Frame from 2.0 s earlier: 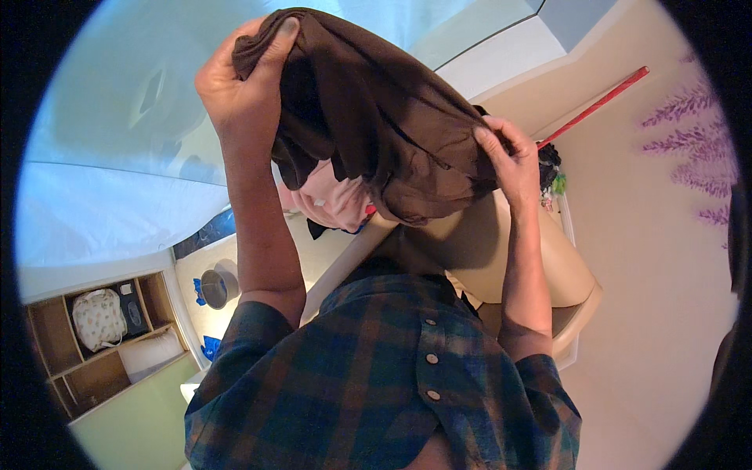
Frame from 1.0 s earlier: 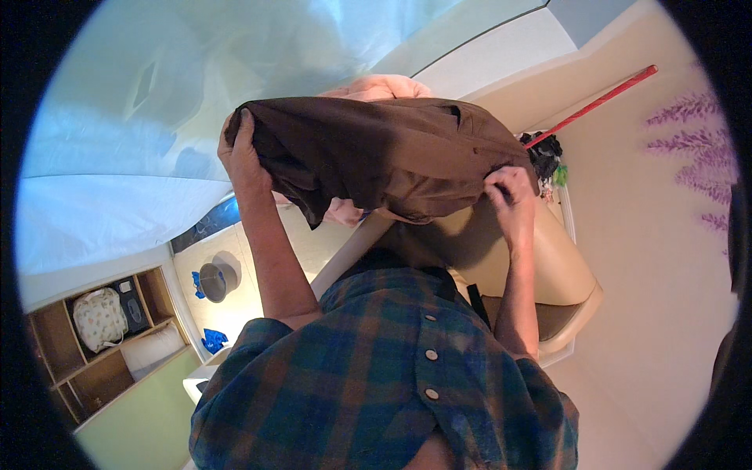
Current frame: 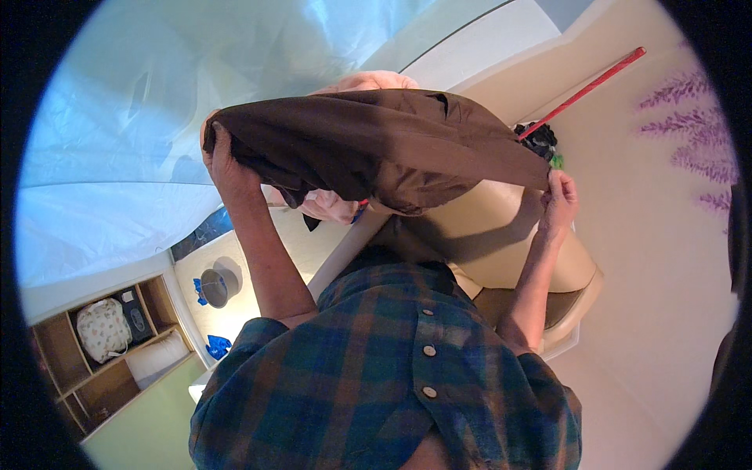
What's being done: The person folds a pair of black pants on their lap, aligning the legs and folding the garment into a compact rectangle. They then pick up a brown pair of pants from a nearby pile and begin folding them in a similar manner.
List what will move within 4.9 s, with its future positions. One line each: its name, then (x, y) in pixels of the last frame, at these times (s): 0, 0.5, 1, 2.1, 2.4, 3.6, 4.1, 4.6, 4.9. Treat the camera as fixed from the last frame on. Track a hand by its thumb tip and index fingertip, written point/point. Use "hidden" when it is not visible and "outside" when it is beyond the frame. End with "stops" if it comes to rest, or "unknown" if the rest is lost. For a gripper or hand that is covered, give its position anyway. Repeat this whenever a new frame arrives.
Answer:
brown pants: (378, 146) (384, 144) (390, 151) (419, 146) (427, 143) (375, 157) (395, 158) stops
left hand: (217, 123)/(221, 112) (223, 110)/(230, 100) (269, 91)/(269, 91) (409, 103)/(403, 93) (413, 105)/(408, 94) (287, 78)/(292, 72) (300, 103)/(301, 103) (286, 96)/(293, 91) (275, 101)/(283, 102)
right hand: (554, 172)/(552, 172) (593, 185)/(588, 183) (559, 163)/(555, 157) (398, 161)/(410, 141) (405, 179)/(411, 157) (528, 186)/(536, 175) (485, 169)/(494, 146) (440, 220)/(459, 190) (461, 218)/(468, 197)

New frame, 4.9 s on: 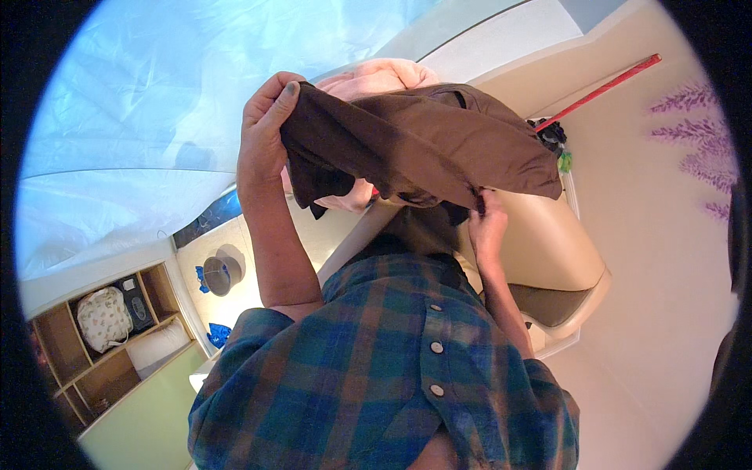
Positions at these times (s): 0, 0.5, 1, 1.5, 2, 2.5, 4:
left hand: (296, 83)/(303, 85) (311, 118)/(302, 98) (295, 113)/(287, 107) (280, 118)/(273, 109) (284, 116)/(276, 109) (299, 118)/(295, 112) (309, 125)/(308, 122)
right hand: (474, 212)/(483, 191) (546, 170)/(567, 150) (554, 154)/(557, 147) (534, 124)/(529, 120) (592, 144)/(591, 145) (620, 163)/(620, 161) (569, 162)/(572, 144)

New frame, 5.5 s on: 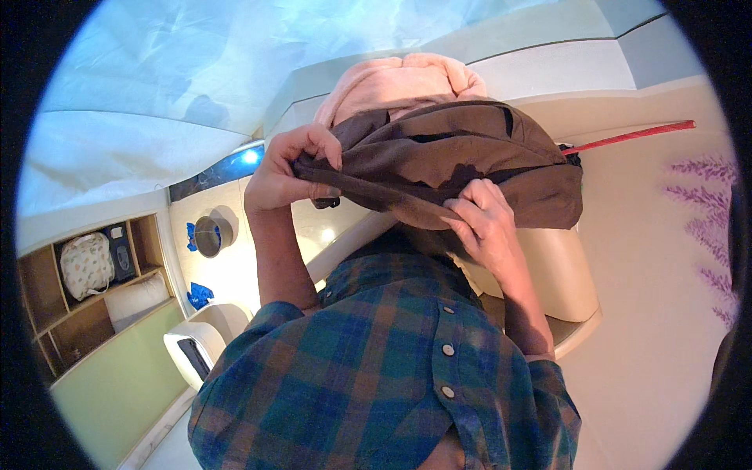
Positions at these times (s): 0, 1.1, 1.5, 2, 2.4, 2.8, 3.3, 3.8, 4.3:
brown pants: (447, 164) (443, 168) (461, 178) (477, 181) (473, 178) (486, 176) (474, 137) (474, 137) (455, 139)
left hand: (336, 195)/(329, 162) (339, 229)/(334, 207) (353, 205)/(367, 184) (417, 156)/(427, 139) (433, 151)/(437, 134) (449, 154)/(464, 133) (431, 18)/(443, 10) (346, 48)/(351, 45) (437, 207)/(443, 223)
right hand: (451, 220)/(455, 205) (517, 233)/(520, 222) (527, 270)/(534, 258) (588, 258)/(598, 255) (603, 238)/(608, 240) (606, 224)/(612, 228) (574, 185)/(590, 175) (524, 172)/(533, 162) (464, 218)/(465, 198)

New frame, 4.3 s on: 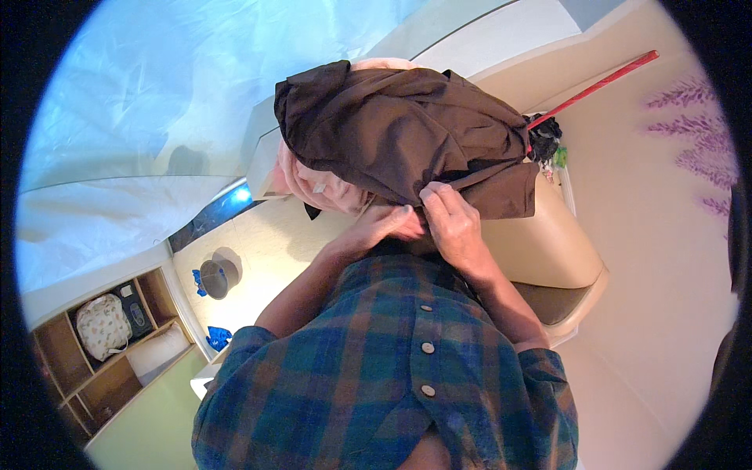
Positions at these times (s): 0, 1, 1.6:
brown pants: (405, 135) (419, 120) (426, 122)
left hand: (405, 205)/(416, 219) (371, 113)/(385, 79) (391, 102)/(428, 80)
right hand: (431, 210)/(426, 190) (469, 197)/(475, 185) (451, 184)/(473, 159)

